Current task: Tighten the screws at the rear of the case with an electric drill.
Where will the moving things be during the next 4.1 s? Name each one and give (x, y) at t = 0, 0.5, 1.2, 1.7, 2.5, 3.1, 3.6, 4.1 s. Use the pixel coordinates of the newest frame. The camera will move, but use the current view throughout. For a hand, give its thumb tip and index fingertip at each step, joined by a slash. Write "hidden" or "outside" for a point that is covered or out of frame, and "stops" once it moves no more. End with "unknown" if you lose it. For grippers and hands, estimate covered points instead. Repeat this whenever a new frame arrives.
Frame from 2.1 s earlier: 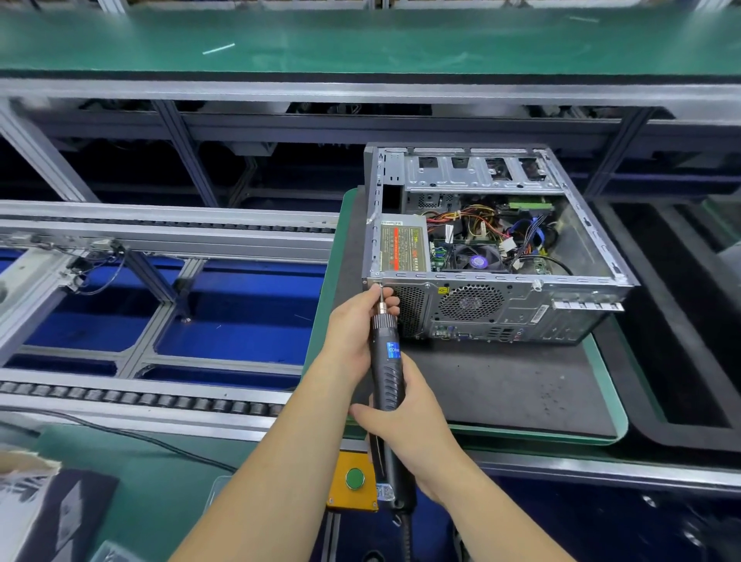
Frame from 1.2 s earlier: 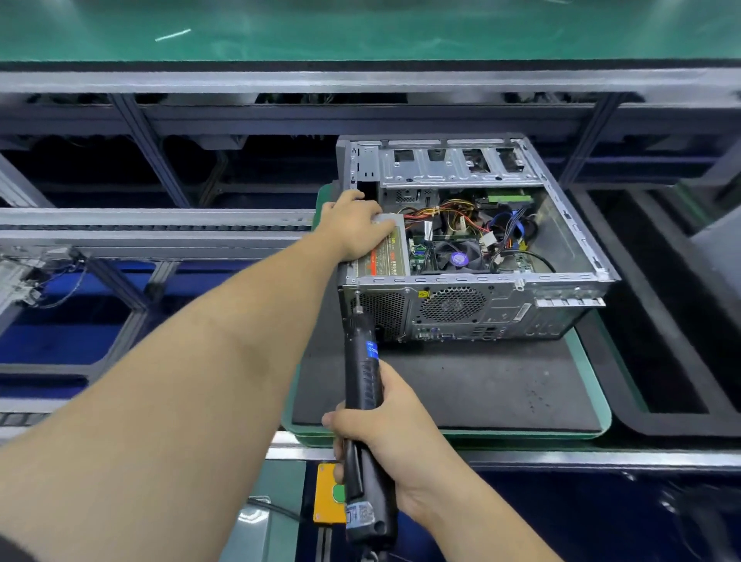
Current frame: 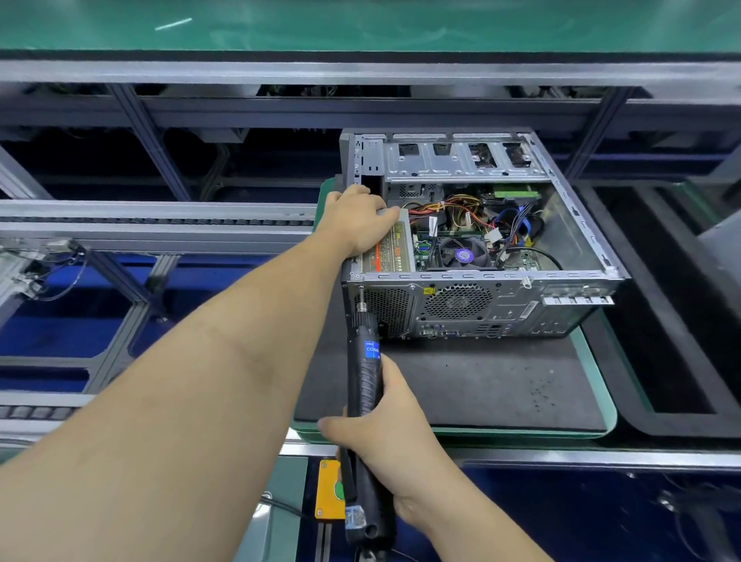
black corded electric screwdriver: (366, 417) (363, 429) (576, 339) (583, 347) (578, 357) stops
left hand: (391, 209)/(382, 229) (389, 207)/(381, 231) (497, 266)/(484, 277) (504, 362)/(497, 361) (575, 376)/(566, 347) (567, 366)/(571, 339) stops
right hand: (314, 430)/(335, 364) (318, 421)/(342, 368) (546, 325)/(578, 309) (560, 331)/(596, 313) (569, 332)/(588, 357) (575, 258)/(564, 262) (560, 257)/(553, 258) (568, 263)/(556, 268)

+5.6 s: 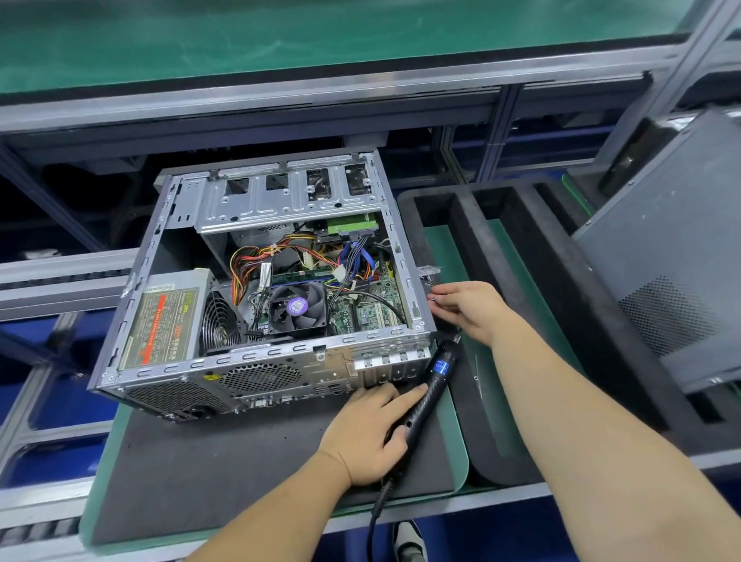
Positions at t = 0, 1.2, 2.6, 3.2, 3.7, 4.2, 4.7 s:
left hand: (406, 426)/(424, 381) (407, 383)/(408, 401) (390, 420)/(374, 436) (389, 426)/(371, 443) (384, 395)/(369, 424) (406, 386)/(422, 393) (387, 394)/(395, 400)
right hand: (437, 307)/(431, 297) (481, 320)/(475, 330) (440, 303)/(432, 309) (436, 302)/(429, 308) (439, 315)/(435, 307) (416, 394)/(413, 388) (471, 313)/(461, 323)

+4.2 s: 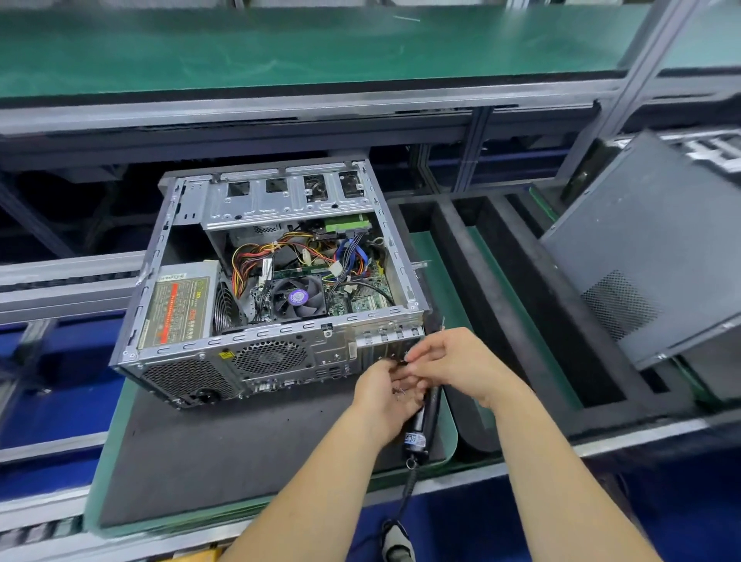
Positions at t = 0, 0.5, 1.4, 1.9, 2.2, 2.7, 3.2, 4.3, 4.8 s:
black corded electric screwdriver: (426, 406) (426, 406) (426, 406) (426, 406) (426, 406) (426, 406) (426, 406) (426, 390) (464, 364)
small clear plastic screw box: (420, 275) (420, 275) (420, 275) (416, 277) (424, 273) (455, 287) (456, 327) stops
left hand: (400, 369)/(415, 372) (382, 377)/(391, 381) (390, 385)/(385, 391) (392, 380)/(389, 390) (393, 380)/(391, 390) (392, 379)/(389, 389) (393, 379)/(390, 389) (373, 382)/(391, 377) (369, 349)/(382, 370)
right hand: (411, 372)/(408, 366) (456, 302)/(447, 312) (422, 241)/(433, 269) (413, 300)/(428, 300) (410, 291)/(422, 293) (443, 300)/(447, 295) (447, 351)/(459, 346) (421, 358)/(444, 373) (439, 340)/(456, 343)

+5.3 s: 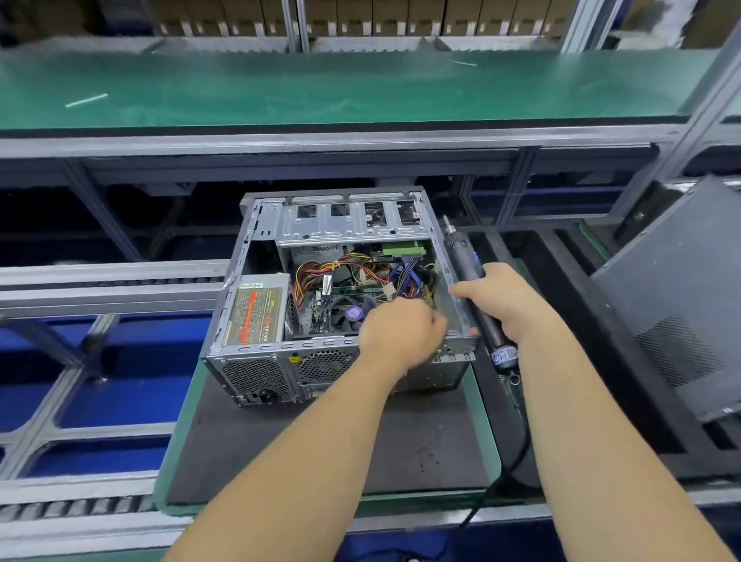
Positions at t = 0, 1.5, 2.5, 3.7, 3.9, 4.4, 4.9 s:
black corded electric screwdriver: (480, 301) (456, 214) (473, 347) (500, 407) (491, 409) stops
left hand: (432, 309)/(415, 336) (445, 317)/(441, 314) (355, 297)/(319, 333) (351, 303)/(365, 275) (370, 280)/(380, 267) (369, 272)/(382, 270) (356, 281)/(373, 271)
right hand: (448, 290)/(467, 292) (434, 233)/(437, 227) (446, 334)/(459, 329) (471, 384)/(493, 393) (496, 361)/(499, 369) (376, 268)/(370, 264) (387, 268)/(391, 267)

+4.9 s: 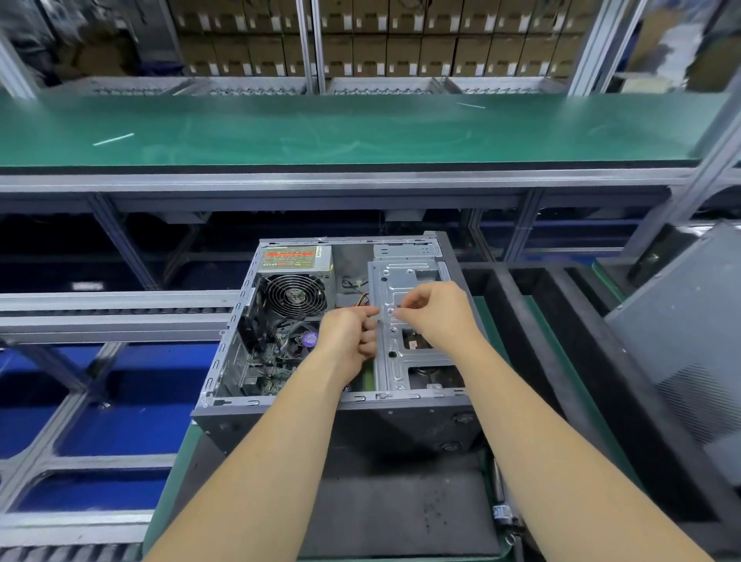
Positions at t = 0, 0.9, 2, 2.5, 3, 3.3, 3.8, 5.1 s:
black corded electric screwdriver: (498, 487) (498, 487) (568, 388) (448, 349) (433, 355) (500, 324) (480, 303) (478, 285)
left hand: (363, 323)/(380, 313) (386, 318)/(386, 325) (389, 324)/(386, 334) (381, 322)/(378, 333) (375, 319)/(375, 328) (380, 319)/(380, 327) (377, 312)/(379, 310) (384, 321)/(390, 317)
right hand: (394, 311)/(398, 311) (500, 299)/(491, 286) (578, 369)/(546, 336) (426, 318)/(408, 305) (413, 348)/(417, 307) (472, 294)/(480, 269) (448, 297)/(455, 298) (443, 296)/(456, 280)

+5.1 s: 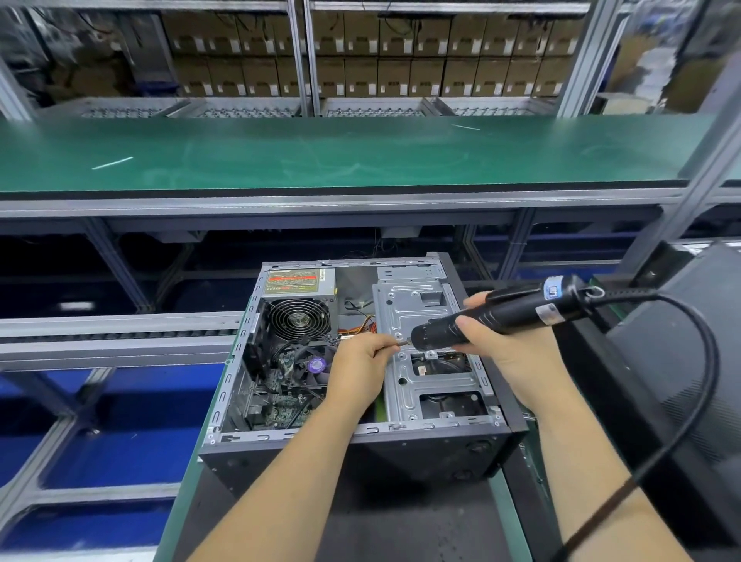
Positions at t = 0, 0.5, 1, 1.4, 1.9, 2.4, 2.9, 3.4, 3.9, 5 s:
black corded electric screwdriver: (498, 317) (503, 311) (445, 278) (424, 271) (426, 271) (429, 272) (421, 270) (435, 274) stops
hard drive with green bracket: (403, 400) (403, 400) (403, 400) (403, 400) (403, 400) (403, 398) (436, 403) stops
left hand: (392, 346)/(397, 341) (391, 346)/(397, 343) (402, 353)/(402, 350) (384, 346)/(398, 345) (361, 359)/(361, 375) (381, 332)/(372, 367) (376, 361)/(391, 369) stops
right hand: (456, 324)/(468, 308) (468, 324)/(490, 301) (408, 292)/(438, 258) (393, 281)/(419, 252) (396, 282)/(422, 258) (399, 281)/(424, 257) (390, 278)/(412, 259) (408, 255)/(421, 253) (410, 238)/(414, 254) (398, 256)/(406, 250)

